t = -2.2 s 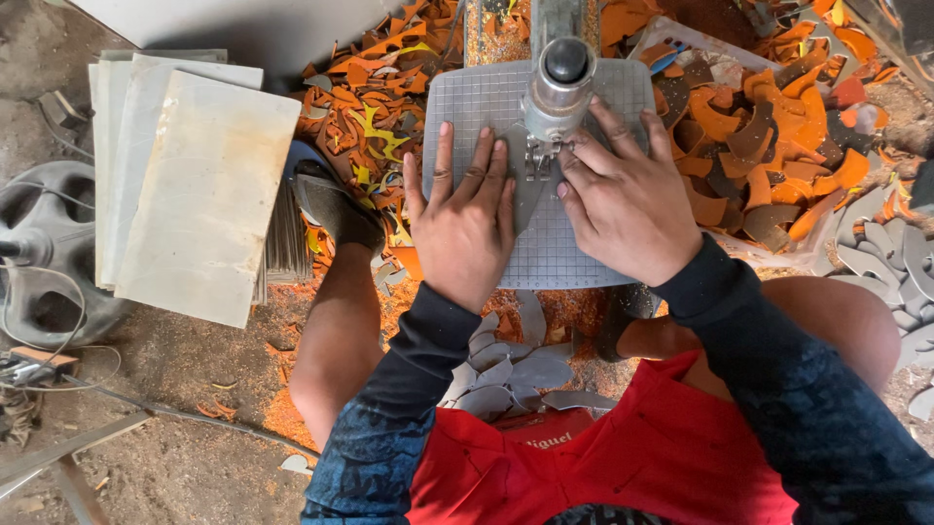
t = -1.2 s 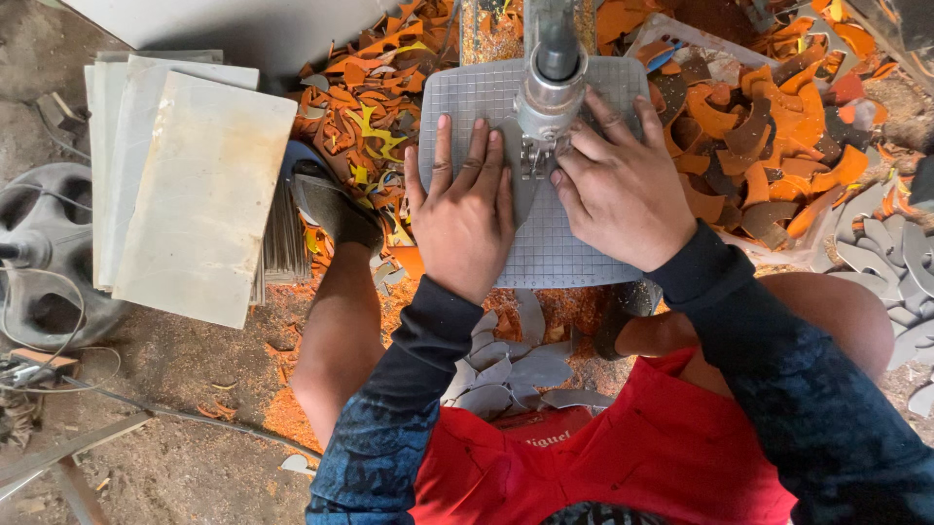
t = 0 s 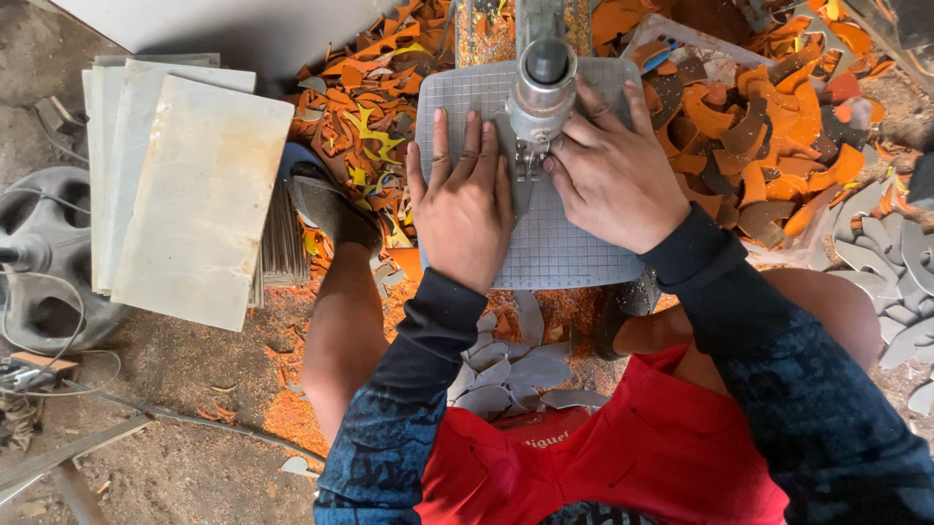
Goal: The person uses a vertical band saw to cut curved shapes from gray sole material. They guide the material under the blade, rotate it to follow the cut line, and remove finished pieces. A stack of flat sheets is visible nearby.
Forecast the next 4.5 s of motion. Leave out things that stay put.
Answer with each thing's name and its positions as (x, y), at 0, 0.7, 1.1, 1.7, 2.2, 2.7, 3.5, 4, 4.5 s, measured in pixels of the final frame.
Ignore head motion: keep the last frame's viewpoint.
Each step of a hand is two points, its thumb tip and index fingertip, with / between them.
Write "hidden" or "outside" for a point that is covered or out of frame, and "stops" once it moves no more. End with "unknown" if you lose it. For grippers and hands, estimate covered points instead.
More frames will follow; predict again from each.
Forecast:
curved gray sole piece: (512, 175) (512, 171) (504, 177) (510, 170) (509, 168) (508, 166) (508, 164) (508, 158) (508, 155)
left hand: (499, 161)/(487, 124) (499, 156)/(484, 119) (499, 197)/(474, 136) (506, 209)/(496, 146) (505, 203)/(494, 140) (506, 195)/(496, 129) (502, 187)/(497, 121) (499, 179)/(497, 117) (503, 176)/(496, 113)
right hand: (556, 165)/(546, 133) (555, 161)/(547, 129) (552, 161)/(539, 123) (572, 188)/(565, 159) (566, 189)/(564, 162) (562, 187)/(563, 156) (560, 183)/(565, 157) (560, 181)/(563, 159) (560, 175)/(561, 156)

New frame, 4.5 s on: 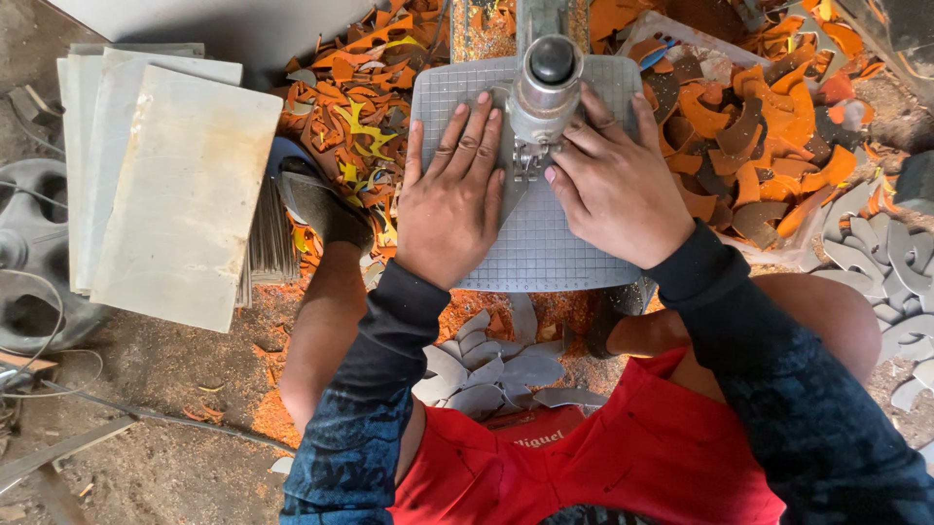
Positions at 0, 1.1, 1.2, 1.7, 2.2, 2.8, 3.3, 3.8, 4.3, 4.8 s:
curved gray sole piece: (504, 153) (504, 148) (503, 148) (504, 142) (505, 138) (497, 105) (481, 201) (494, 219) (537, 232) (543, 293)
left hand: (499, 175)/(492, 110) (498, 166)/(490, 100) (499, 165)/(491, 100) (498, 159)/(491, 96) (501, 155)/(495, 93) (487, 116)/(482, 53) (459, 201)/(445, 151) (456, 221)/(454, 176) (492, 235)/(486, 205) (433, 210)/(415, 220)
right hand: (556, 174)/(557, 155) (555, 160)/(552, 135) (555, 159)/(552, 135) (556, 156)/(545, 129) (556, 157)/(544, 123) (561, 148)/(548, 95) (573, 137)/(562, 120) (580, 121)/(586, 11) (578, 232)/(590, 217) (582, 244)/(589, 241)

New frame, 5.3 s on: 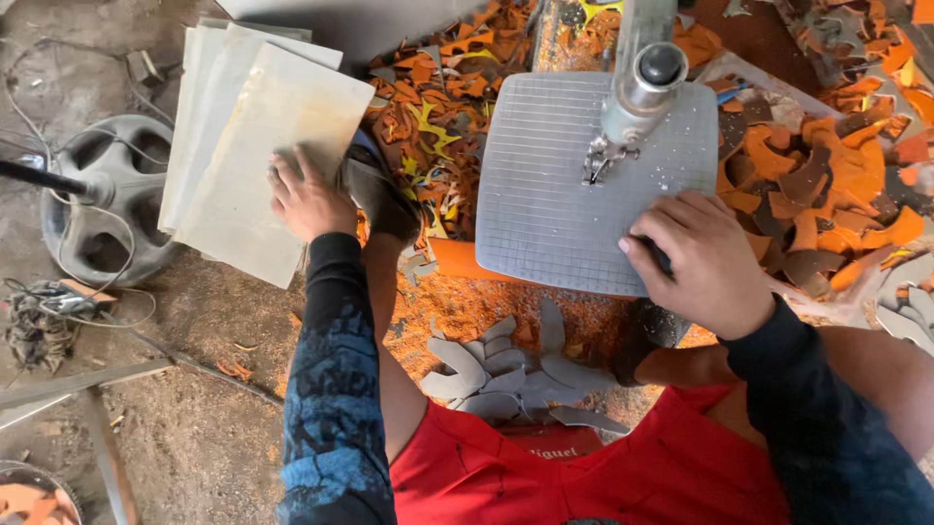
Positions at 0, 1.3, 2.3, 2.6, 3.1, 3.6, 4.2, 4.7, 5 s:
stained rectangular gray sheet: (271, 162) (504, 264) (482, 220) (478, 197) (470, 161) (468, 154) (468, 149) (468, 142) (469, 140)
left hand: (347, 187)/(285, 130) (447, 332)/(485, 310) (551, 227)/(508, 147) (549, 210)/(514, 125) (546, 193)/(526, 103) (555, 222)/(518, 138) (558, 219)/(522, 137) (553, 214)/(526, 131) (555, 212)/(531, 129)
right hand: (624, 242)/(643, 243) (657, 250)/(666, 238) (613, 275)/(630, 233) (606, 275)/(623, 228) (589, 257)/(612, 218) (585, 252)/(611, 214) (591, 241)/(609, 211) (588, 236)/(620, 216) (586, 234)/(623, 224)

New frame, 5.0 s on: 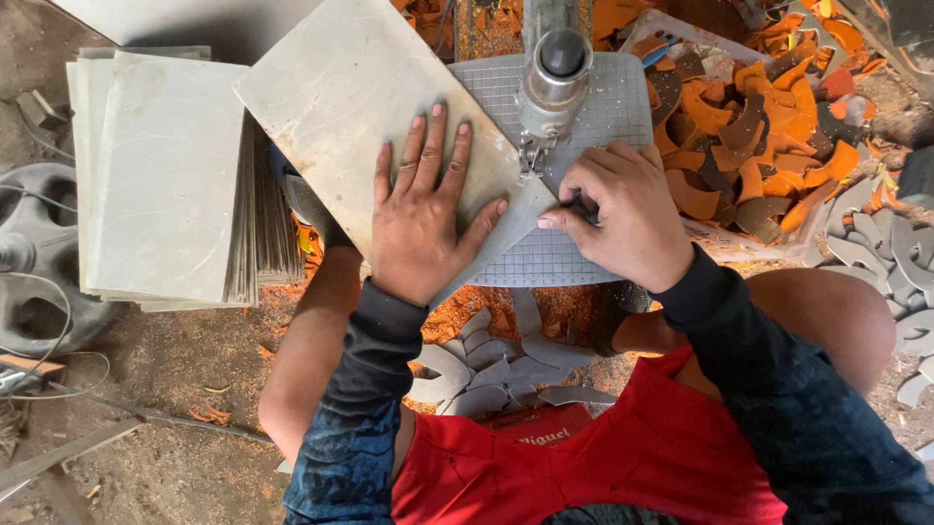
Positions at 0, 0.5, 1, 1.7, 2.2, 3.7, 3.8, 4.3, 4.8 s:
stained rectangular gray sheet: (394, 150) (396, 153) (395, 153) (399, 128) (406, 112) (414, 98) (414, 98) (410, 100) (401, 117)
left hand: (505, 204)/(464, 122) (508, 208)/(466, 126) (509, 203)/(465, 126) (503, 195)/(472, 112) (501, 188)/(482, 105) (501, 177)/(485, 93) (502, 176)/(486, 92) (502, 171)/(483, 91) (501, 169)/(473, 91)

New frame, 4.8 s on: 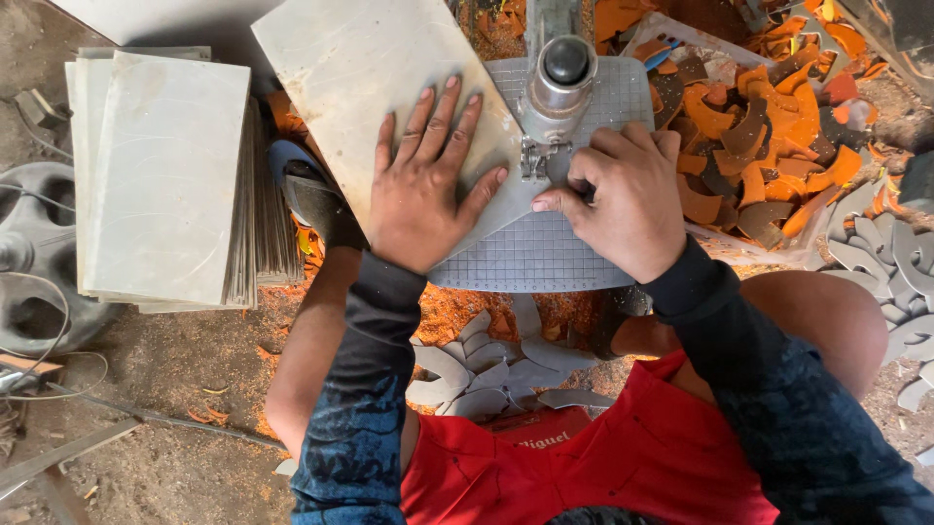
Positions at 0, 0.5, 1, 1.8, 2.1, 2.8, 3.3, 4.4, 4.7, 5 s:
stained rectangular gray sheet: (401, 120) (392, 140) (387, 152) (385, 158) (386, 156) (382, 163) (380, 170) (379, 182) stops
left hand: (502, 173)/(475, 94) (499, 173)/(462, 103) (499, 168)/(453, 105) (493, 161)/(447, 106) (487, 194)/(453, 118) (475, 185)/(451, 121) (468, 181)/(445, 127) (467, 192)/(472, 162) (464, 195)/(473, 168) (478, 199)/(486, 177)
right hand: (536, 210)/(585, 198) (541, 204)/(593, 188) (546, 196)/(599, 177) (516, 242)/(562, 170) (522, 236)/(567, 169) (527, 233)/(566, 164) (552, 206)/(560, 158) (554, 192)/(561, 155) (555, 188)/(564, 156) (554, 185)/(564, 158)

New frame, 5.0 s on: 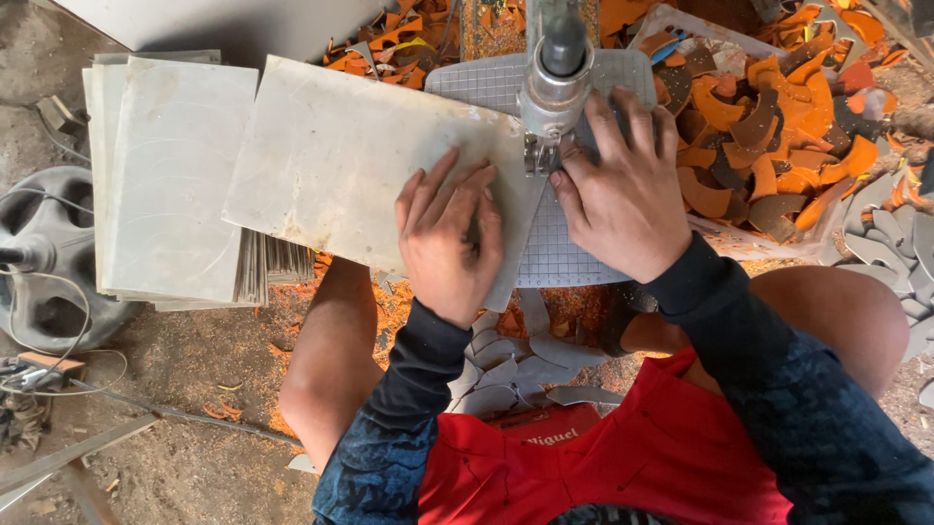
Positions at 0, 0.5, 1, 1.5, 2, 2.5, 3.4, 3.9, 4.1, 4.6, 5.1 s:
left hand: (482, 196)/(490, 174) (480, 193)/(488, 169) (486, 189)/(489, 169) (489, 188)/(494, 166) (495, 186)/(501, 162) (486, 175)/(498, 139) (485, 169)/(494, 131) (476, 166)/(487, 123) (475, 163)/(483, 128) (475, 163)/(483, 125) (479, 159)/(484, 120)
right hand: (560, 180)/(570, 153) (561, 177)/(573, 162) (562, 172)/(573, 157) (562, 164)/(566, 136) (560, 162)/(568, 136) (565, 157)/(572, 136) (557, 144)/(554, 111) (518, 288)/(532, 240) (518, 283)/(531, 242) (521, 276)/(528, 239) (522, 271)/(551, 265)

